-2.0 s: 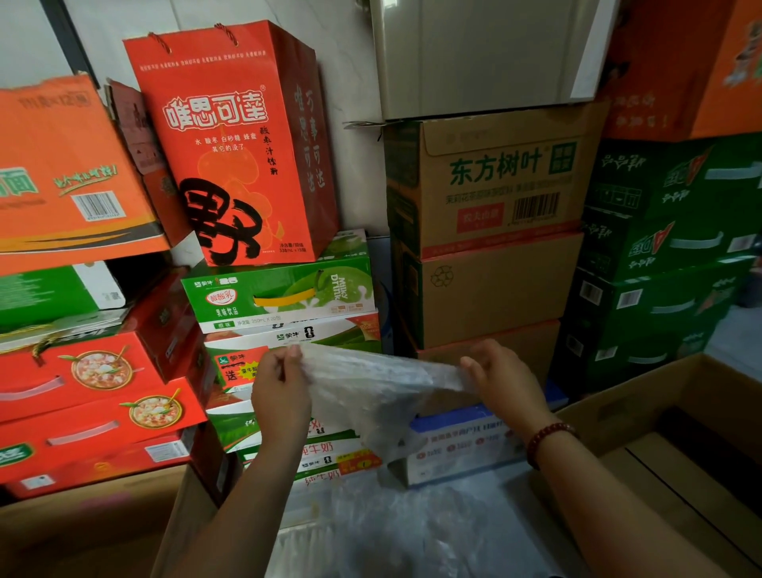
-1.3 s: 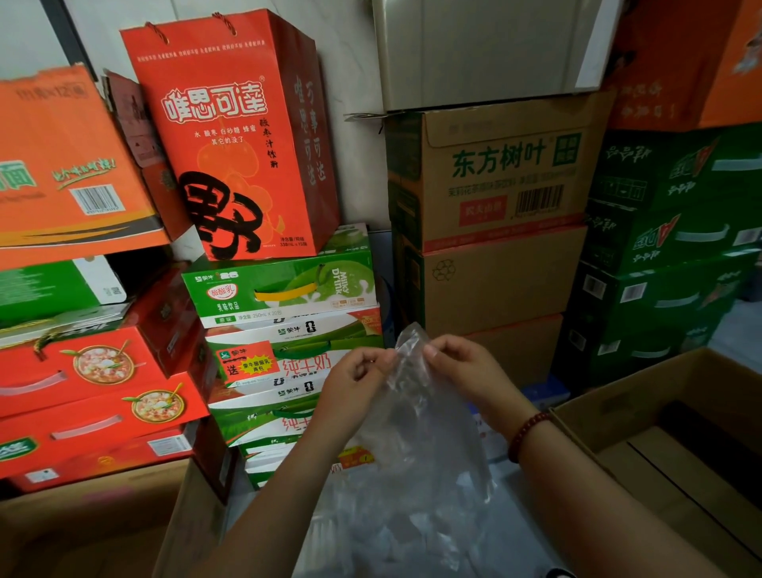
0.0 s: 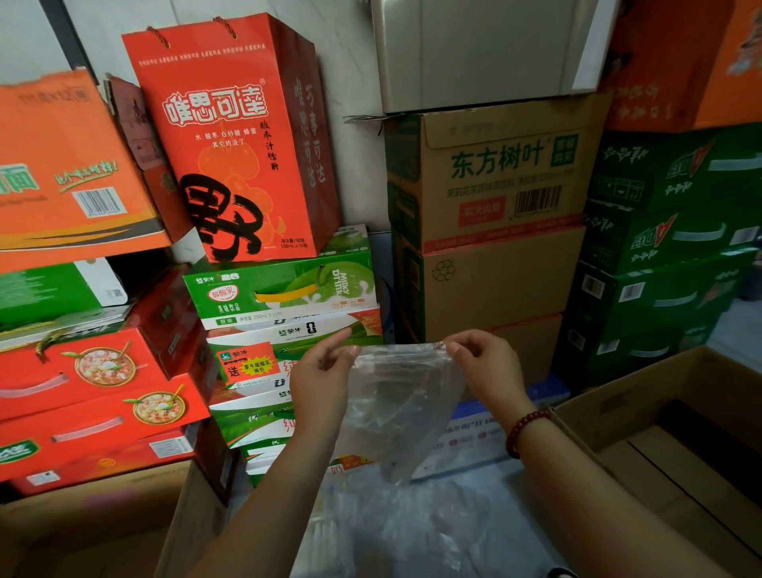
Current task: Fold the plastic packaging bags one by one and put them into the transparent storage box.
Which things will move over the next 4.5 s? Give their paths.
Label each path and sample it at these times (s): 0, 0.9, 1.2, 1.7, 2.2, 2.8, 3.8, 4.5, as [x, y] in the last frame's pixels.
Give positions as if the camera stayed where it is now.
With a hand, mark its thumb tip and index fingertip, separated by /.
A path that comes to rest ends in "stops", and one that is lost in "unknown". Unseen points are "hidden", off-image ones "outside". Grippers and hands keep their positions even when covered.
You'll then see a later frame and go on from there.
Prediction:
clear plastic bag with handles: [396, 399] [437, 389] [439, 385] [431, 399] [444, 397] [408, 394] [388, 375] [406, 376]
left hand: [359, 348]/[352, 328] [353, 362]/[364, 352] [336, 361]/[340, 348] [315, 363]/[314, 350] [353, 362]/[357, 349] [377, 363]/[384, 378] [329, 327]/[313, 323] [357, 365]/[359, 361]
right hand: [444, 342]/[439, 335] [454, 329]/[452, 342] [459, 329]/[453, 341] [490, 317]/[481, 330] [457, 326]/[451, 336] [430, 348]/[430, 354] [443, 345]/[430, 324] [453, 350]/[446, 350]

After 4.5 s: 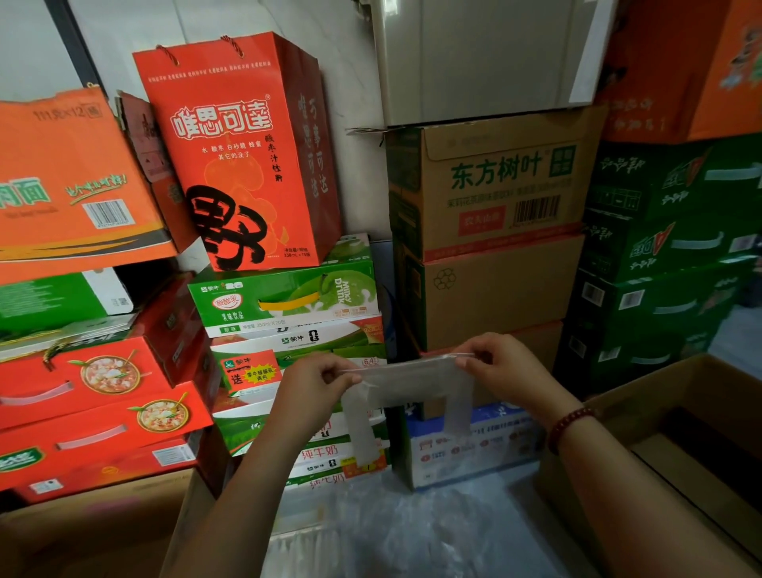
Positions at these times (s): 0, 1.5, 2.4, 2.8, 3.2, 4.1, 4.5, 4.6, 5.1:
clear plastic bag with handles: [407, 384] [430, 419] [407, 371] [412, 368] [421, 365] [415, 346] [417, 373] [415, 372] [400, 369]
left hand: [360, 373]/[361, 369] [380, 356]/[393, 378] [369, 352]/[379, 358] [380, 345]/[390, 351] [384, 344]/[396, 356] [357, 344]/[379, 344] [357, 344]/[377, 352] [368, 357]/[376, 349] [371, 339]/[377, 324]
right hand: [454, 358]/[447, 358] [463, 333]/[462, 351] [453, 327]/[415, 351] [402, 369]/[397, 368] [411, 363]/[411, 362] [448, 352]/[431, 339] [472, 344]/[451, 337] [472, 333]/[448, 327] [434, 362]/[418, 332]

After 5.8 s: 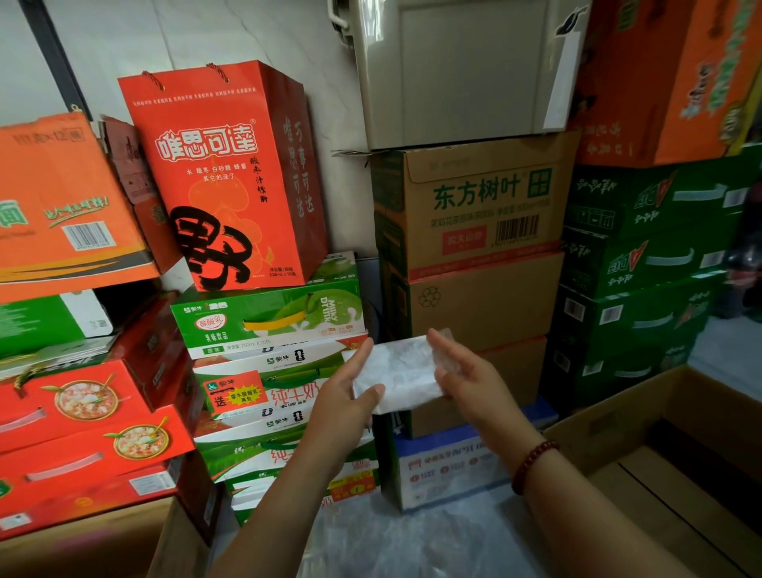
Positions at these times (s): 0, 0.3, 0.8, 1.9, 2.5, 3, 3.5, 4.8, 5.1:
clear plastic bag with handles: [401, 373] [402, 365] [402, 354] [417, 352] [400, 359] [394, 376] [389, 378] [405, 370] [393, 367]
left hand: [381, 382]/[370, 330] [377, 369]/[356, 329] [391, 365]/[391, 365] [394, 367]/[400, 371] [388, 364]/[392, 389] [385, 358]/[364, 335] [366, 362]/[365, 352] [389, 371]/[395, 376] [381, 366]/[387, 381]
right hand: [436, 369]/[428, 328] [444, 365]/[441, 324] [431, 367]/[433, 318] [427, 365]/[420, 366] [424, 362]/[425, 377] [412, 373]/[427, 383] [429, 356]/[430, 365] [422, 363]/[416, 377] [410, 362]/[412, 380]

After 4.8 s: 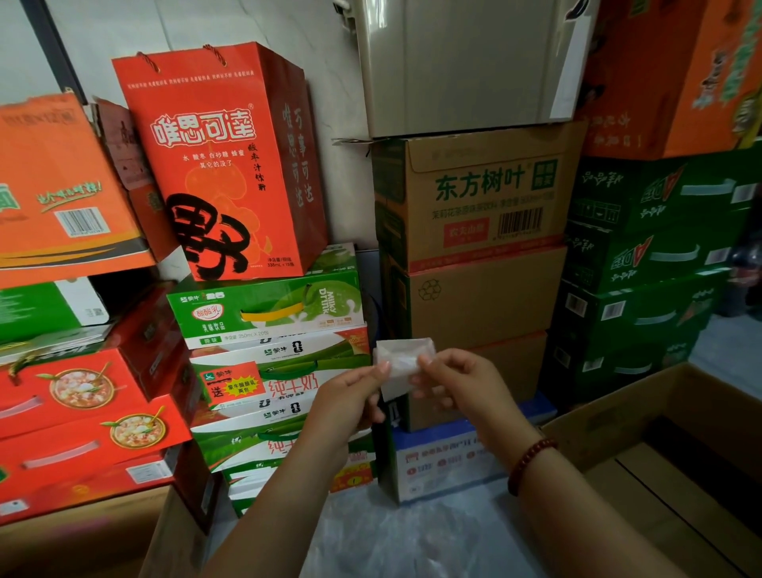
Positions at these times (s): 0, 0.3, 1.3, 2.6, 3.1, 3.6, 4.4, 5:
clear plastic bag with handles: [404, 364] [392, 360] [266, 438] outside outside outside outside outside
left hand: [388, 363]/[394, 369] [379, 359]/[385, 374] [256, 425]/[259, 423] outside outside/[221, 577] outside outside outside
right hand: [421, 356]/[415, 370] [408, 355]/[410, 373] [266, 421]/[262, 420] [235, 568]/[230, 560] [222, 568]/[218, 573] [226, 569]/[219, 575] [222, 576]/[221, 577] outside

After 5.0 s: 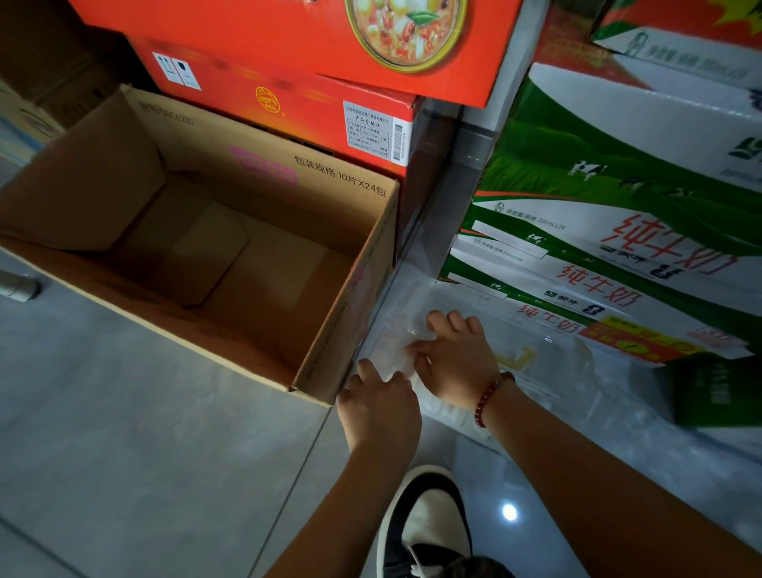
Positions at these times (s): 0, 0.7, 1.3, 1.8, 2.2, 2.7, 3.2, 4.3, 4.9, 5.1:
clear plastic bag with handles: [637, 447] [637, 447] [637, 447] [637, 447] [637, 447] outside hidden hidden hidden hidden
left hand: [404, 413]/[399, 414] [400, 381]/[395, 374] [400, 377]/[390, 368] [523, 379]/[512, 362] [631, 431]/[610, 388] outside unknown
right hand: [418, 357]/[415, 366] [410, 364]/[417, 353] [423, 373]/[418, 365] [570, 417]/[550, 400] [678, 487]/[670, 462] outside unknown

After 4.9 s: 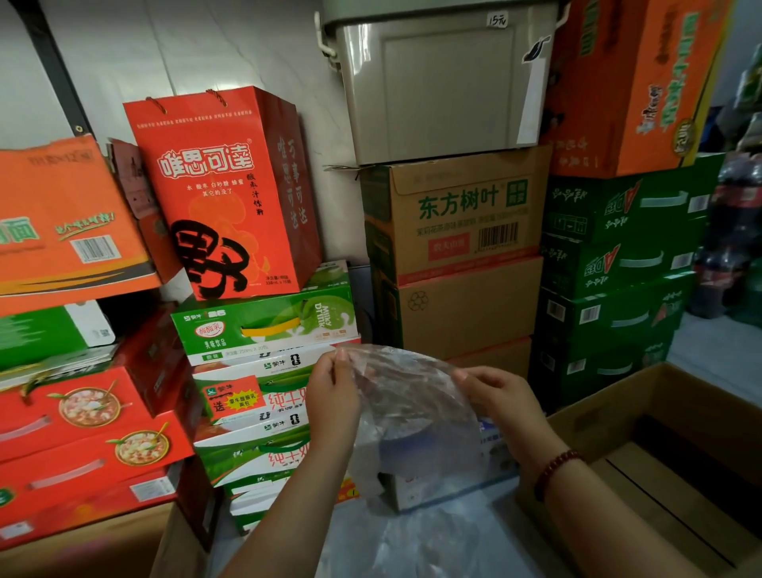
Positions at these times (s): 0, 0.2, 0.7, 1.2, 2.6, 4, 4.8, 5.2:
clear plastic bag with handles: [411, 417] [415, 416] [414, 424] [418, 428] [386, 416] [370, 426] [422, 466] [408, 461]
left hand: [339, 348]/[358, 368] [339, 349]/[358, 360] [347, 344]/[365, 359] [352, 348]/[360, 352] [335, 358]/[342, 356] [296, 355]/[310, 363] [385, 401]/[380, 411] [366, 395]/[367, 396]
right hand: [455, 371]/[448, 378] [463, 361]/[456, 379] [469, 353]/[461, 368] [463, 356]/[456, 373] [446, 384]/[434, 374] [468, 375]/[463, 368] [439, 375]/[436, 386] [439, 373]/[434, 384]

